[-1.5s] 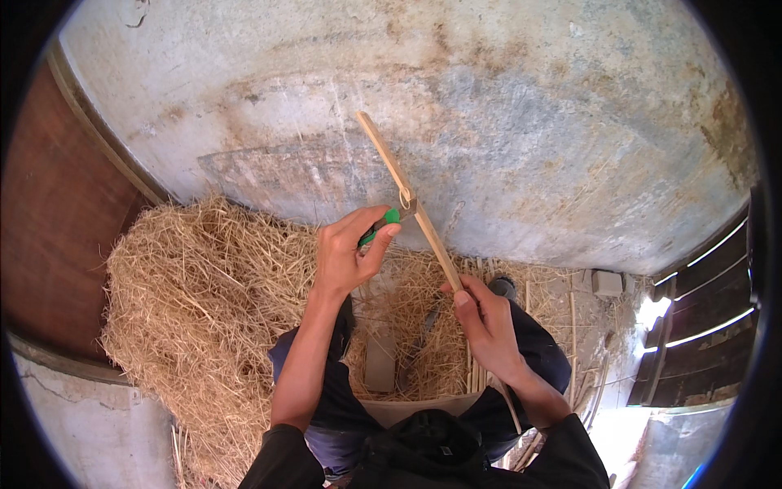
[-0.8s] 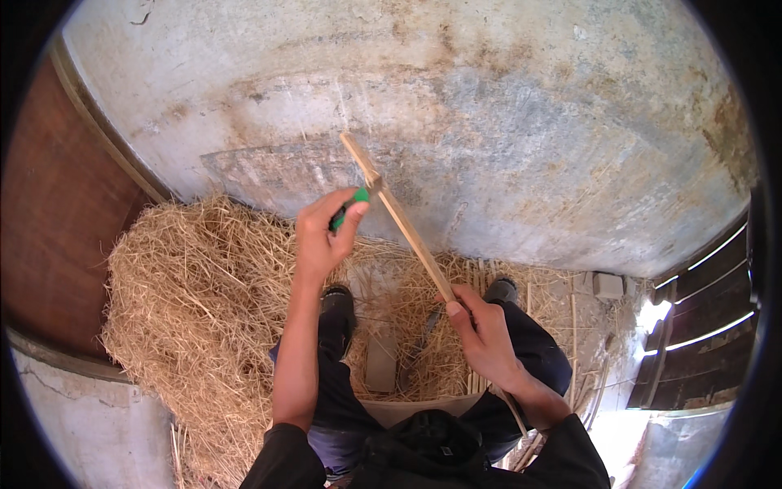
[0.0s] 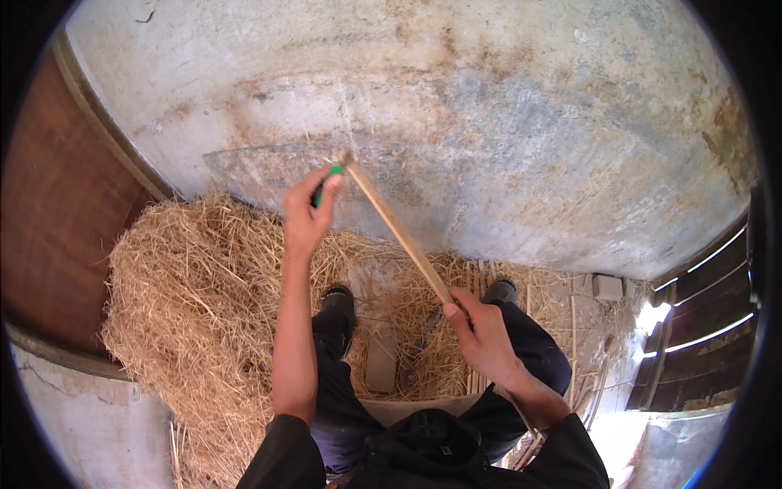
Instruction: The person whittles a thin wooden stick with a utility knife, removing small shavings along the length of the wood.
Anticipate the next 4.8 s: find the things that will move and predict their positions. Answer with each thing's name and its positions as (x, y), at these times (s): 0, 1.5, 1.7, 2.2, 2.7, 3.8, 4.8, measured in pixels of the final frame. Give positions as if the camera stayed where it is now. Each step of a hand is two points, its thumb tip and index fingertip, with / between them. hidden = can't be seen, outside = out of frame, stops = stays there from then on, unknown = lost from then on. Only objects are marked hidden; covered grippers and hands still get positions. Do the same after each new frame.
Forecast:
long flat wooden stick: (437, 285) (457, 260) (456, 257) (453, 249) (454, 247) (451, 260) (425, 289)
green utility knife: (329, 181) (423, 255) (419, 253) (421, 263) (423, 264) (413, 252) (318, 185)
left hand: (338, 179)/(334, 175) (431, 263)/(422, 248) (429, 265)/(419, 248) (432, 276)/(423, 256) (434, 276)/(428, 252) (426, 262)/(417, 239) (333, 187)/(329, 178)
right hand: (444, 312)/(443, 303) (466, 280)/(449, 272) (463, 284)/(452, 267) (472, 286)/(454, 262) (471, 290)/(456, 262) (466, 293)/(449, 269) (444, 313)/(426, 293)

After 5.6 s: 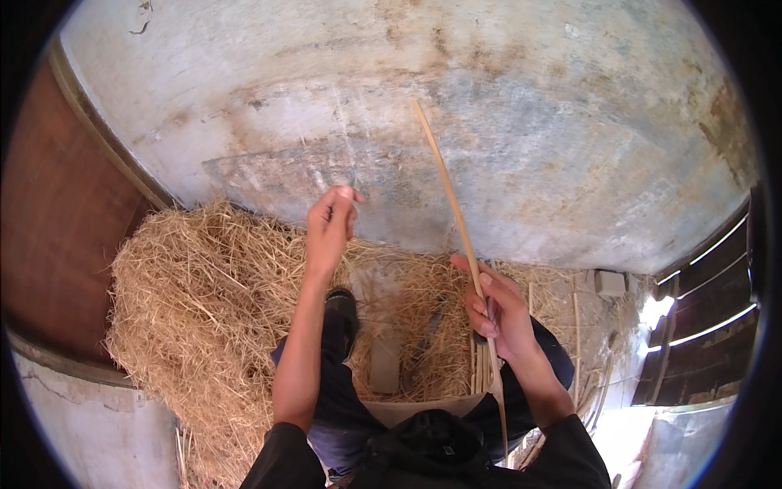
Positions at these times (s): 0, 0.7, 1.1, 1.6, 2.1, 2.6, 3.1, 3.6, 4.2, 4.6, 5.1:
long flat wooden stick: (474, 271) (448, 271) (444, 273) (441, 268) (446, 261) (448, 254) (442, 257) (445, 260) (448, 257) (444, 262) (442, 268)
green utility knife: (348, 196) (385, 228) (380, 230) (393, 233) (403, 243) (406, 253) (400, 256) (398, 248) (404, 255) (394, 249) (387, 242)
left hand: (346, 188)/(360, 206) (403, 229)/(411, 234) (409, 237)/(409, 235) (404, 238)/(401, 230) (413, 252)/(406, 230) (417, 262)/(411, 238) (415, 264)/(407, 240) (415, 257)/(404, 233) (414, 262)/(406, 240) (408, 251)/(399, 228) (401, 247)/(392, 226)
right hand: (482, 277)/(456, 262) (463, 285)/(429, 281) (461, 288)/(424, 286) (449, 301)/(439, 270) (454, 299)/(447, 261) (459, 294)/(449, 259) (458, 303)/(449, 266) (459, 303)/(451, 266) (462, 300)/(451, 264) (459, 307)/(450, 270) (455, 307)/(446, 271)

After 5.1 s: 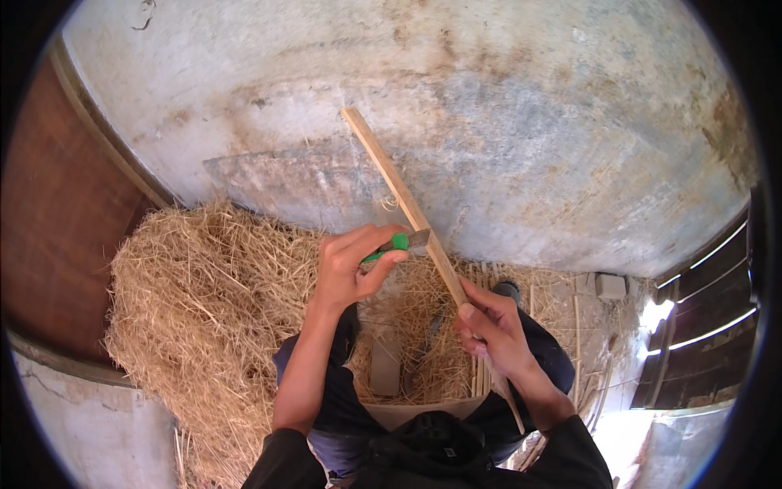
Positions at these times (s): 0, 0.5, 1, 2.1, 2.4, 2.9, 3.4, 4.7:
long flat wooden stick: (447, 271) (442, 283) (433, 296) (449, 285) (440, 280) (429, 279) (444, 287) (446, 284)
green utility knife: (392, 244) (369, 219) (326, 197) (390, 230) (380, 231) (369, 229) (387, 226) (383, 217)
left hand: (406, 250)/(397, 228) (381, 225)/(371, 210) (343, 192)/(337, 184) (416, 221)/(419, 233) (412, 226)/(410, 234) (400, 226)/(398, 232) (414, 220)/(412, 234) (406, 214)/(405, 224)
right hand: (460, 311)/(451, 275) (453, 316)/(443, 282) (446, 321)/(433, 291) (466, 287)/(428, 288) (455, 294)/(421, 292) (457, 360)/(450, 324) (571, 288)/(572, 285) (566, 292)/(566, 285)

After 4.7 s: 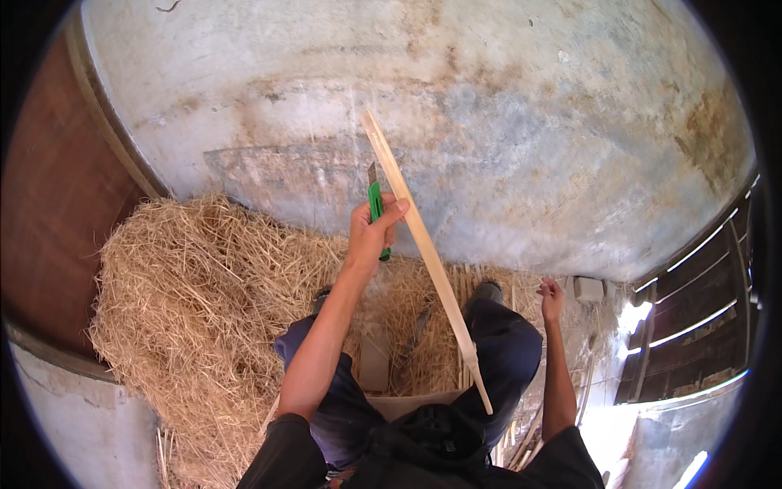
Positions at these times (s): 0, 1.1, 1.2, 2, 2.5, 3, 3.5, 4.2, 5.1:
long flat wooden stick: (434, 264) (475, 295) (475, 293) (470, 301) (511, 268) (515, 273) (493, 325) (479, 340) (487, 267)
green utility knife: (376, 205) (457, 264) (455, 260) (407, 246) (379, 233) (364, 250) (321, 335) (375, 386) (426, 359)
left hand: (397, 202)/(396, 212) (470, 278)/(458, 261) (469, 276)/(457, 257) (415, 259)/(408, 236) (403, 242)/(380, 239) (390, 261)/(364, 262) (346, 357)/(321, 331) (405, 399)/(376, 397) (433, 362)/(424, 357)
right hand: (537, 284)/(537, 279) (492, 393)/(483, 406) (493, 392)/(483, 406) (539, 372)/(537, 377) (611, 330)/(620, 314) (594, 291)/(588, 270) (582, 293)/(556, 288) (537, 302)/(512, 297) (440, 378)/(446, 358)

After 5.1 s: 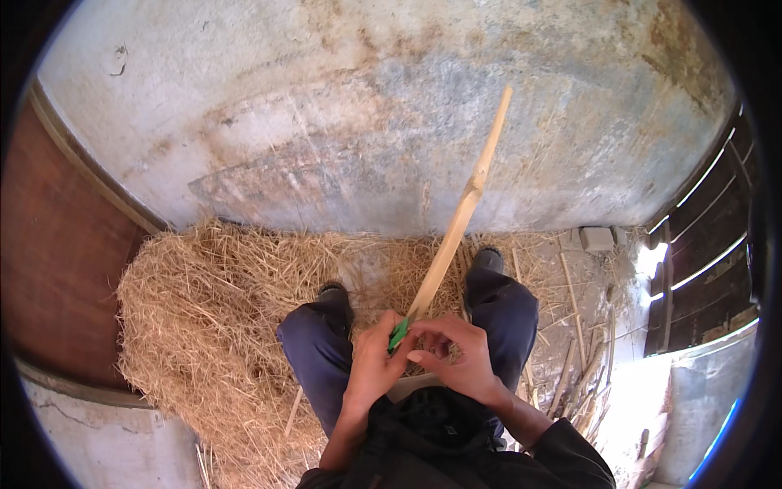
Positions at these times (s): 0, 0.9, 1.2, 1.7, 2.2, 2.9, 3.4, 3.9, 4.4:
long flat wooden stick: (455, 232) (448, 227) (430, 191) (457, 213) (483, 230) (500, 243) (480, 176) (453, 168) (444, 161)
green utility knife: (400, 333) (505, 281) (460, 313) (467, 294) (510, 277) (537, 235) (445, 336) (435, 339) (431, 342)
left hand: (412, 336)/(400, 332) (414, 325)/(406, 300) (407, 308)/(392, 284) (410, 326)/(410, 301) (422, 341)/(426, 314) (417, 368)/(416, 369) (433, 357)/(418, 351) (434, 349)/(415, 318) (445, 363)/(377, 296)
right hand: (413, 351)/(417, 330) (522, 266)/(503, 257) (462, 297)/(443, 294) (467, 300)/(455, 275) (483, 280)/(474, 271) (519, 232)/(505, 230) (438, 345)/(442, 325) (431, 349)/(434, 328) (426, 353)/(434, 333)

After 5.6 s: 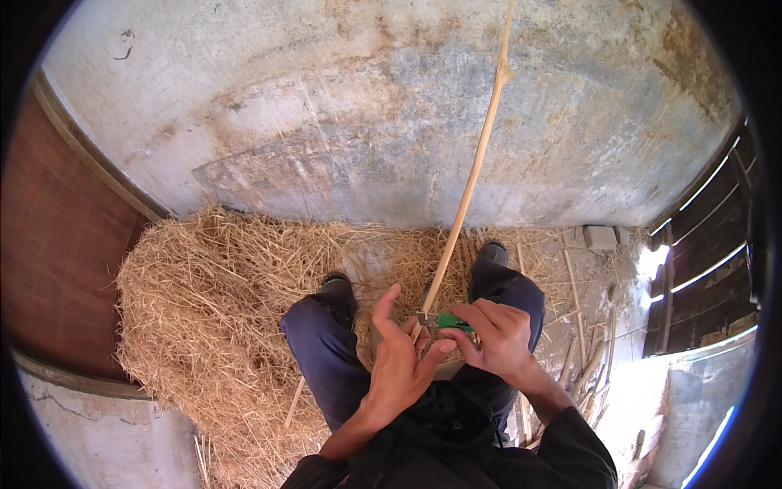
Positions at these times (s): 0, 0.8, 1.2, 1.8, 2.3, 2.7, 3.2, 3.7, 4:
long flat wooden stick: (478, 161) (497, 210) (498, 193) (501, 199) (509, 187) (504, 189) (494, 204) (480, 256) (477, 251)
green utility knife: (452, 322) (521, 250) (497, 276) (487, 284) (458, 326) (456, 320) (470, 298) (518, 243) (503, 259)
left hand: (444, 338)/(388, 290) (430, 349)/(424, 324) (419, 339)/(433, 336) (430, 339)/(427, 337) (437, 338)/(428, 333) (430, 336)/(420, 341) (421, 344)/(410, 350) (405, 369)/(395, 369) (406, 363)/(398, 356)
right hand: (446, 332)/(454, 313) (506, 254)/(515, 247) (475, 277)/(470, 261) (472, 294)/(471, 274) (446, 337)/(452, 309) (449, 328)/(456, 305) (462, 303)/(472, 284) (506, 246)/(514, 235) (489, 263)/(498, 249)

